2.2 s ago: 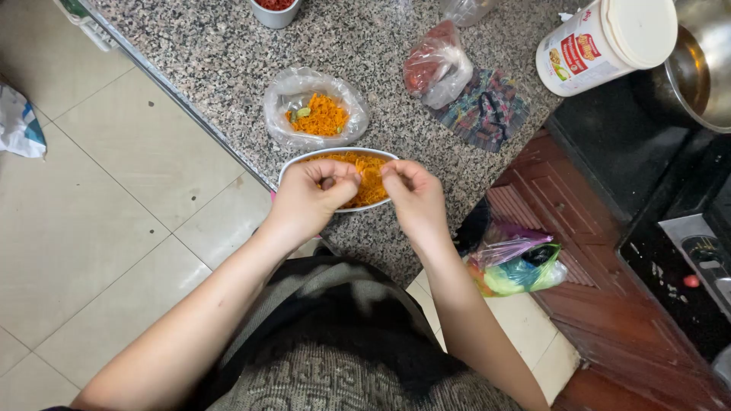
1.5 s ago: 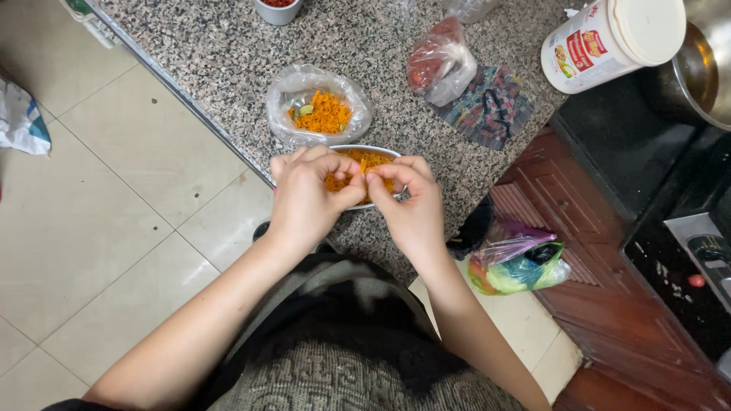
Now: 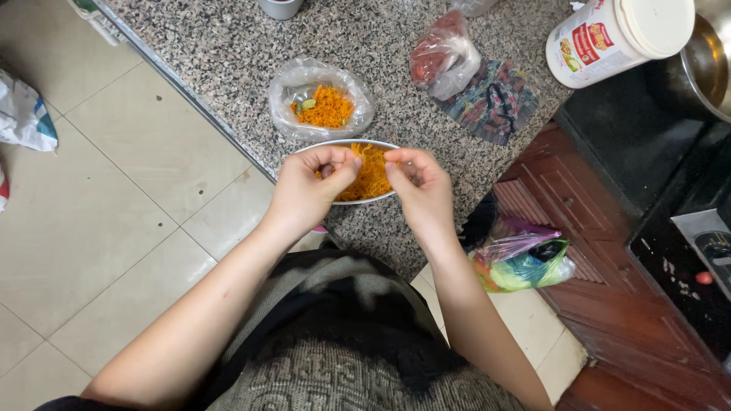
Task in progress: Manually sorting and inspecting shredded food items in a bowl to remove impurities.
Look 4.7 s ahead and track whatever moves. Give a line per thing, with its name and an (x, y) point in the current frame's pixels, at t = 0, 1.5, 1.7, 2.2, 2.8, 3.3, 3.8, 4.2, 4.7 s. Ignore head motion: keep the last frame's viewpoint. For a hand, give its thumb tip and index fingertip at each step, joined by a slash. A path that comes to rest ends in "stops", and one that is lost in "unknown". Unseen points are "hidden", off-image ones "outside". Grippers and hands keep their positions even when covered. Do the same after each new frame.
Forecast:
orange shredded food piece: (358, 153) (369, 155) (369, 155) (365, 157) (370, 162) (363, 159) (368, 165) (370, 162) (364, 157)
left hand: (355, 164)/(360, 164) (365, 166)/(369, 167) (366, 171)/(367, 171) (357, 167)/(352, 165) (362, 173)/(355, 169) (360, 173)/(353, 166) (363, 177)/(355, 173) (367, 173)/(357, 175) (359, 166)/(355, 165)
right hand: (390, 166)/(388, 160) (383, 164)/(379, 164) (393, 156)/(386, 156) (376, 165)/(373, 159) (380, 167)/(379, 166) (383, 165)/(381, 159) (373, 171)/(377, 165) (377, 170)/(375, 169) (389, 164)/(386, 162)

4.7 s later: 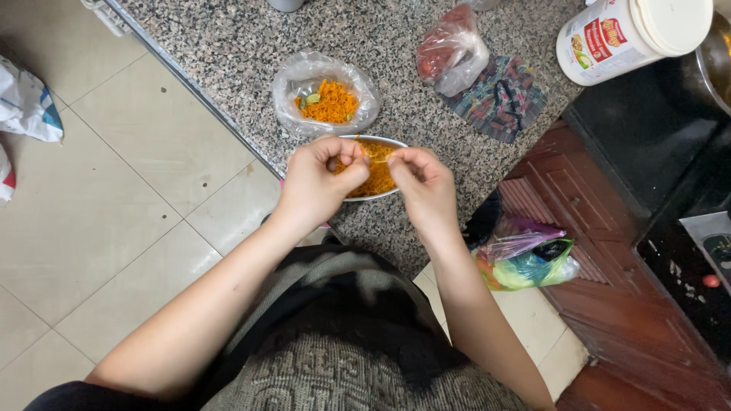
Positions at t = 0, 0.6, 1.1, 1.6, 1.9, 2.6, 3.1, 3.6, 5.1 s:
orange shredded food piece: hidden hidden hidden hidden hidden hidden (340, 87) (369, 109) (390, 100)
left hand: (363, 164)/(359, 163) (356, 158)/(359, 153) (364, 165)/(354, 166) (343, 170)/(338, 162) (315, 99)/(315, 95) (315, 85)/(303, 71) (336, 94)/(338, 94) (363, 112)/(367, 114) (379, 93)/(392, 94)
right hand: (393, 162)/(390, 160) (384, 159)/(378, 154) (378, 159)/(380, 157) (374, 167)/(372, 162) (392, 171)/(389, 161) (410, 172)/(408, 168) (393, 163)/(393, 157) (378, 129)/(379, 124) (404, 114)/(395, 120)

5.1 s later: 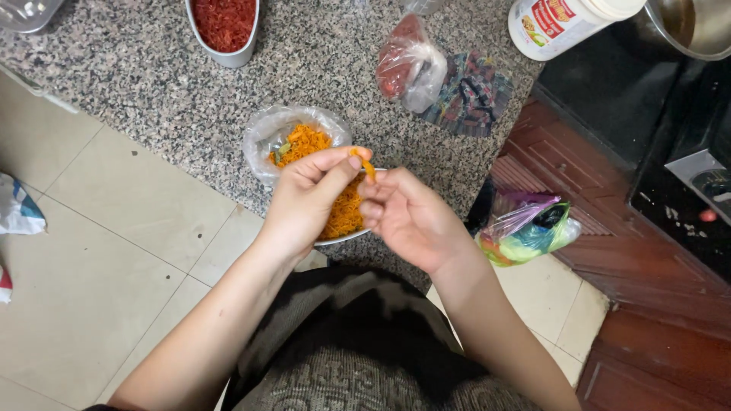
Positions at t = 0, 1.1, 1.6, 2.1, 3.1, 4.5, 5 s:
orange shredded food piece: (365, 164) (351, 156) (357, 167) (345, 164) (359, 167) (360, 175) (352, 179)
left hand: (354, 162)/(366, 156) (349, 164)/(341, 158) (352, 180)/(345, 174) (339, 172)/(352, 174) (351, 179)/(347, 173) (352, 189)/(351, 184) (349, 192)/(354, 192)
right hand: (382, 175)/(376, 184) (365, 166)/(367, 157) (362, 178)/(369, 168) (390, 170)/(385, 169) (367, 182)/(370, 170) (367, 189)/(371, 186) (376, 191)/(376, 189)

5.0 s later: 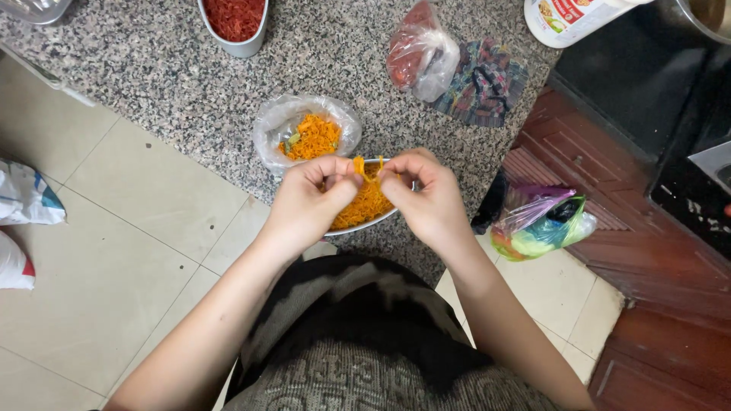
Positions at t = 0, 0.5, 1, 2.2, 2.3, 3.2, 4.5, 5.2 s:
orange shredded food piece: (361, 168) (355, 169) (360, 173) (344, 168) (346, 168) (354, 173) (363, 170) (363, 170)
left hand: (358, 181)/(363, 181) (351, 180)/(355, 181) (354, 183)/(348, 180) (338, 177)/(346, 178) (342, 179)/(348, 179) (348, 185)/(344, 181) (351, 176)/(360, 177) (355, 182)/(357, 181)
right hand: (386, 180)/(386, 178) (376, 181)/(376, 168) (368, 183)/(370, 176) (380, 180)/(374, 165) (371, 185)/(364, 166) (370, 183)/(369, 172) (370, 184)/(371, 182) (370, 184)/(371, 178)

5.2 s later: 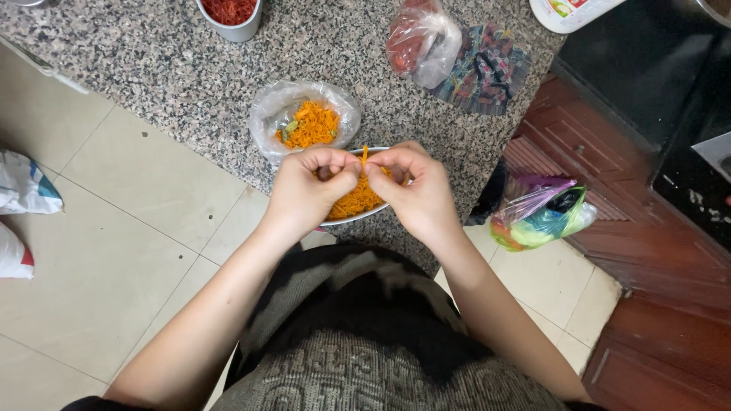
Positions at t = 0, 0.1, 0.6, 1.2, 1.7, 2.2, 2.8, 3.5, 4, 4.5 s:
orange shredded food piece: (364, 159) (366, 159) (368, 163) (370, 156) (371, 159) (376, 162) (370, 164) (384, 164) hidden hidden
left hand: (356, 171)/(358, 170) (358, 170)/(354, 169) (350, 170)/(358, 169) (359, 170)/(359, 169) (364, 175)/(360, 173) (359, 168)/(367, 161) (364, 170)/(362, 172) (357, 177)/(353, 174) (340, 187)/(333, 188) (317, 189)/(314, 186)
right hand: (371, 173)/(372, 167) (373, 173)/(375, 167) (392, 170)/(390, 167) (378, 167)/(373, 164) (377, 171)/(375, 169) (382, 172)/(377, 172) (383, 173)/(377, 164) (389, 174)/(392, 168) (385, 179)/(393, 171) (394, 180)/(395, 169)

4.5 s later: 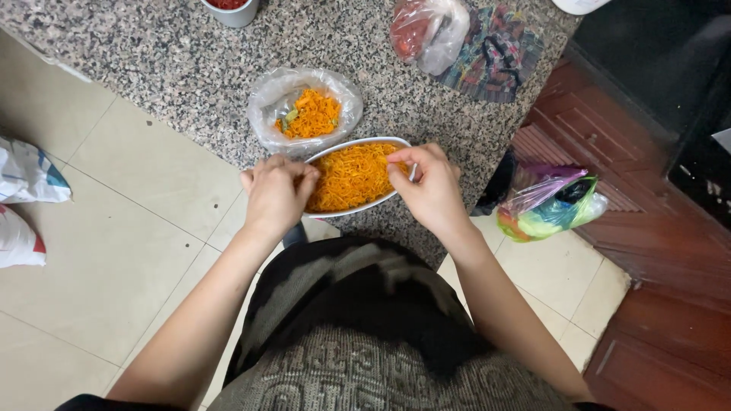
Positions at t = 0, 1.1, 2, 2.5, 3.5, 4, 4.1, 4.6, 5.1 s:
orange shredded food strip: hidden hidden hidden (312, 87) (341, 133) (293, 131) (297, 132) (351, 123) (359, 136)
left hand: (314, 179)/(311, 176) (291, 101)/(294, 98) (294, 96)/(287, 96) (303, 94)/(311, 96) (321, 136)/(334, 142) (278, 137)/(285, 144) (280, 138)/(296, 141) (319, 132)/(333, 123) (353, 150)/(359, 147)
right hand: (392, 170)/(393, 159) (394, 175)/(397, 166) (397, 177)/(399, 167) (380, 156)/(381, 151) (368, 126)/(366, 124) (319, 98)/(332, 94) (317, 105)/(320, 98) (367, 141)/(361, 133) (372, 154)/(364, 148)

